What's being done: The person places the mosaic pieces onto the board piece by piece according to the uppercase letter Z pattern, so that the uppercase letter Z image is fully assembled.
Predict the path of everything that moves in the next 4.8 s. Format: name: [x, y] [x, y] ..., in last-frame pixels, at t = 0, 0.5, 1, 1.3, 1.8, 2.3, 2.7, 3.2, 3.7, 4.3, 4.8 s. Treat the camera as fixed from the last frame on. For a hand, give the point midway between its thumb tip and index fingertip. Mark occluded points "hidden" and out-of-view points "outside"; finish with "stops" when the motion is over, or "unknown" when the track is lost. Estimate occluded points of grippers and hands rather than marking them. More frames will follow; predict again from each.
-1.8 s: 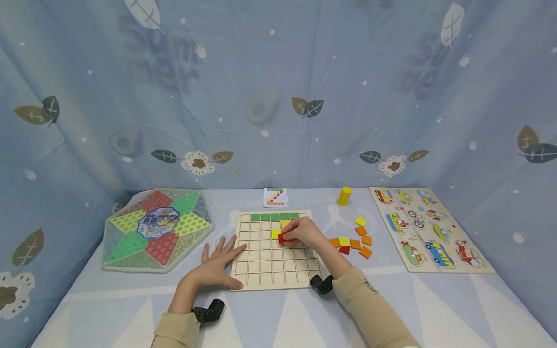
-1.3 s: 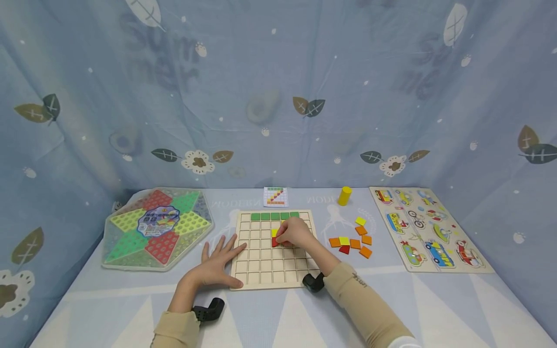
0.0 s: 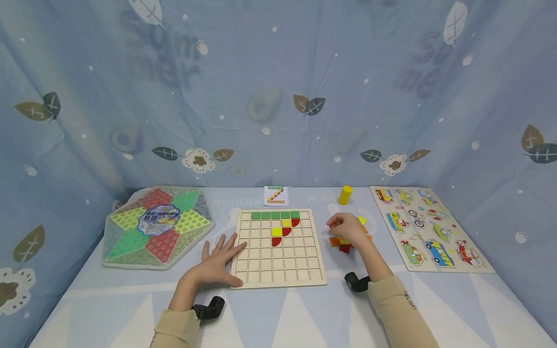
yellow square tile: [345, 242] [345, 242] [343, 239] [343, 240] [329, 225] [278, 227] [267, 241] stops
red quarter-circle tile: [345, 248] [345, 248] [345, 248] [345, 248] [345, 248] [345, 248] [345, 248] [345, 248] [345, 249] [345, 249] [323, 237]
right hand: [326, 229] [340, 238] [342, 238] [342, 241] [327, 226] [277, 226] [264, 239] [266, 239] [308, 236] [341, 254] [317, 240]

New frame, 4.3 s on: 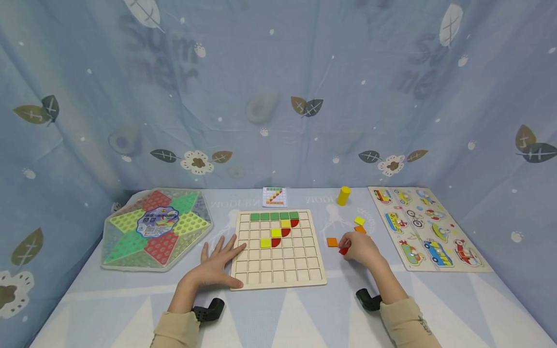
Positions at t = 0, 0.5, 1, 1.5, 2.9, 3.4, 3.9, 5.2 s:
red quarter-circle tile: [344, 249] [322, 238] [275, 248] [264, 253] stops
yellow square tile: [359, 220] [359, 220] [359, 220] [359, 220] [359, 220] [355, 218] [352, 215] [254, 254]
right hand: [340, 254] [316, 240] [276, 246] [263, 252] [309, 225] [349, 218] [341, 218] [251, 253]

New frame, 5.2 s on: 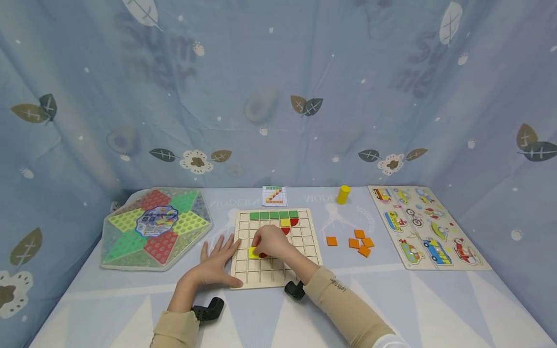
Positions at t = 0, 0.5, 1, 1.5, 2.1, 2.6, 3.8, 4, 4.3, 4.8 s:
orange square tile: [332, 241] [332, 241] [331, 240] [331, 240] [300, 232] [259, 254] [253, 264] stops
right hand: [251, 252] [253, 247] [311, 234] [333, 242] [297, 234] [256, 254] [281, 245] [303, 239] [332, 234] [349, 233]

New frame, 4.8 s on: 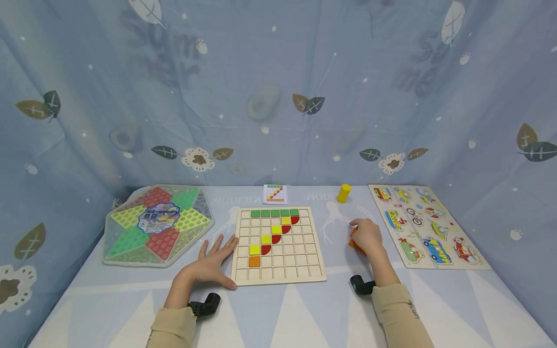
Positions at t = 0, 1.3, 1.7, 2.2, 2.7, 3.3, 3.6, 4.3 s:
orange square tile: [352, 244] [352, 244] [352, 244] [352, 244] [351, 242] [350, 239] [332, 233] [278, 256]
right hand: [350, 231] [264, 258] [264, 261] [291, 245] [338, 245] [347, 244] [329, 236] [276, 253]

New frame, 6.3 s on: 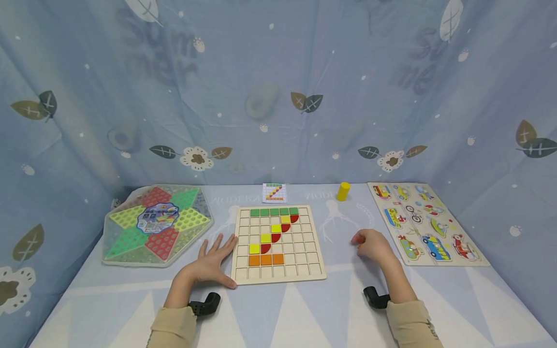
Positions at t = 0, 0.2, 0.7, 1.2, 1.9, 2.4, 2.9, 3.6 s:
orange square tile: hidden hidden hidden [321, 239] [289, 256] stops
right hand: [355, 250] [358, 249] [358, 249] [315, 244] [285, 255] [287, 254] [334, 235] [359, 239]

